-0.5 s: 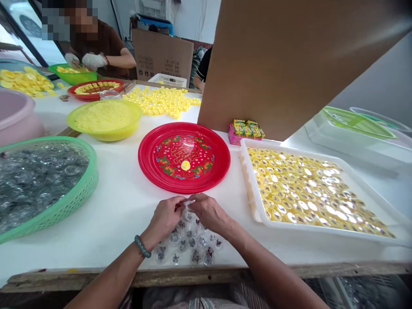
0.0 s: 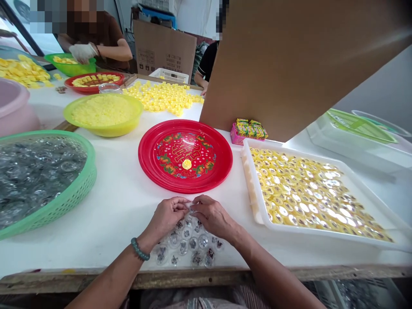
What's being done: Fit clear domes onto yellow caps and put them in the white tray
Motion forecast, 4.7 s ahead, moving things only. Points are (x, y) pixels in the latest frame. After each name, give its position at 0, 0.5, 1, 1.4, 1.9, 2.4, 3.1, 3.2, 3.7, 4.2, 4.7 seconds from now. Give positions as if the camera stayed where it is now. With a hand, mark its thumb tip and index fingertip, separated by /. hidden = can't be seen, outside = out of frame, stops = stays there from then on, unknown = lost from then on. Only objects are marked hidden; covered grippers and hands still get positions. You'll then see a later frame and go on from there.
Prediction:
clear printed dome: (189, 205) (190, 208) (191, 206) (191, 196) (182, 197) (185, 198) (189, 199) (191, 200) (194, 198) (198, 181) (217, 176)
left hand: (189, 210)/(191, 202) (185, 208)/(189, 201) (191, 205)/(191, 198) (189, 195)/(190, 191) (182, 195)/(183, 194) (183, 199)/(183, 195) (187, 204)/(186, 198) (188, 205)/(186, 199) (191, 202)/(192, 206) (198, 178)/(199, 182) (207, 160)/(193, 154)
right hand: (196, 213)/(190, 212) (194, 215)/(192, 214) (196, 212)/(190, 214) (192, 195)/(188, 201) (185, 201)/(186, 196) (188, 198)/(189, 197) (195, 203)/(195, 200) (196, 204)/(200, 196) (199, 199)/(197, 196) (197, 186)/(195, 178) (216, 180)/(218, 171)

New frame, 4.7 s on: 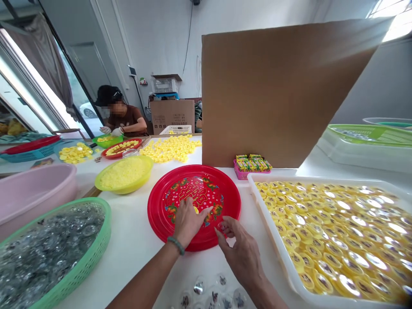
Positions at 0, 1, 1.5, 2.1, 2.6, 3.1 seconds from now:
yellow plastic cap: (196, 210) (159, 278) (164, 275) stops
clear printed dome: (220, 227) (167, 285) (156, 278) (158, 274) (157, 274) (161, 274)
left hand: (209, 208)/(196, 202) (156, 291)/(159, 270) (151, 284)/(155, 276) (150, 273)/(158, 269) (152, 274)/(158, 270) (162, 268)/(157, 271)
right hand: (219, 232)/(220, 220) (168, 302)/(165, 281) (160, 283)/(150, 274) (159, 276)/(155, 278) (161, 277)/(157, 282) (166, 273)/(164, 284)

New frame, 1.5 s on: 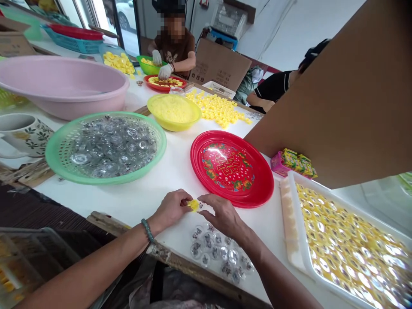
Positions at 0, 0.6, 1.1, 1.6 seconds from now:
left hand: (192, 207)/(194, 203) (191, 199)/(196, 200) (194, 201)/(197, 200) (205, 201)/(196, 201)
right hand: (204, 210)/(198, 201) (201, 205)/(197, 204) (201, 206)/(197, 207) (204, 205)/(203, 211)

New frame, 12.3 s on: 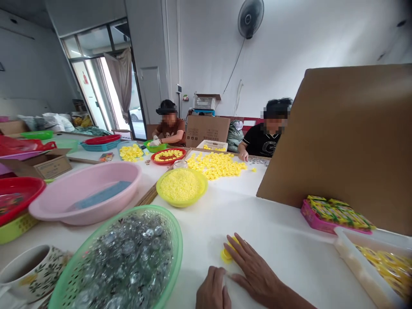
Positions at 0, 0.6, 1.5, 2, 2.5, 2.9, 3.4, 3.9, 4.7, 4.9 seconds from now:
yellow plastic cap: hidden (229, 280) outside outside stops
small bunch of yellow caps: (229, 251) (246, 277) (249, 280) stops
left hand: (220, 289)/(227, 273) (216, 283)/(218, 266) outside/(247, 306) outside outside outside outside outside outside outside
right hand: (233, 276)/(225, 246) (258, 292)/(248, 259) outside outside outside outside outside outside outside outside

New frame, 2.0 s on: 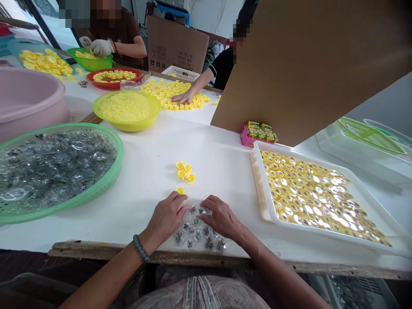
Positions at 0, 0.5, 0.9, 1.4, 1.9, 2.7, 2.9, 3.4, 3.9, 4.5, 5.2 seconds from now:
yellow plastic cap: (180, 191) (180, 191) (180, 191) (180, 191) (180, 191) (180, 191) (180, 191) hidden hidden (179, 192) (187, 204)
clear printed dome: hidden hidden (205, 217) (207, 205) (206, 198) (189, 199) (192, 196) (191, 196) (189, 196) (195, 204) (203, 198)
left hand: (186, 205)/(189, 198) (193, 214)/(196, 210) (200, 223)/(201, 222) (208, 212)/(209, 207) (208, 203)/(205, 197) (192, 200)/(189, 195) (193, 199)/(190, 195) (191, 194)/(190, 192) (188, 194)/(189, 192) (177, 200)/(177, 192) (190, 210)/(188, 193)
right hand: (201, 216)/(201, 209) (210, 205)/(208, 207) (211, 218)/(206, 219) (209, 207)/(208, 205) (210, 196)/(208, 190) (192, 205)/(195, 196) (194, 196)/(196, 192) (191, 202)/(187, 190) (189, 202)/(185, 191) (192, 210)/(190, 199) (202, 205)/(199, 195)

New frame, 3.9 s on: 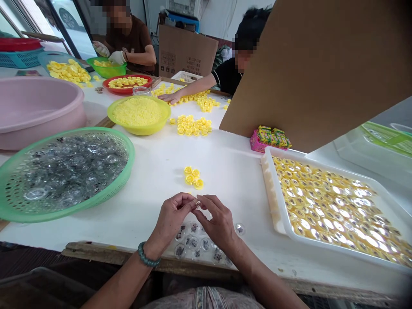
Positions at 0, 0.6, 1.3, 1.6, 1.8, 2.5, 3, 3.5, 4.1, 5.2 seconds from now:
yellow plastic cap: hidden (187, 198) (195, 210) (198, 209) (198, 208) (198, 206) stops
clear printed dome: (198, 203) (204, 212) (211, 206) (208, 210) (205, 210) (200, 206) (201, 204) stops
left hand: (197, 202)/(198, 199) (185, 207)/(186, 198) (198, 217)/(196, 199) (197, 215)/(199, 209) (197, 214)/(199, 208) (198, 209)/(200, 208) (199, 208)/(200, 207) (200, 207)/(203, 204) (198, 207)/(203, 203) (197, 204)/(202, 203)
right hand: (197, 210)/(193, 198) (201, 218)/(199, 206) (211, 213)/(208, 202) (208, 216)/(202, 206) (206, 215)/(199, 207) (207, 206)/(203, 211) (205, 205)/(198, 207) (205, 204)/(201, 209) (203, 205)/(197, 199) (207, 204)/(200, 198)

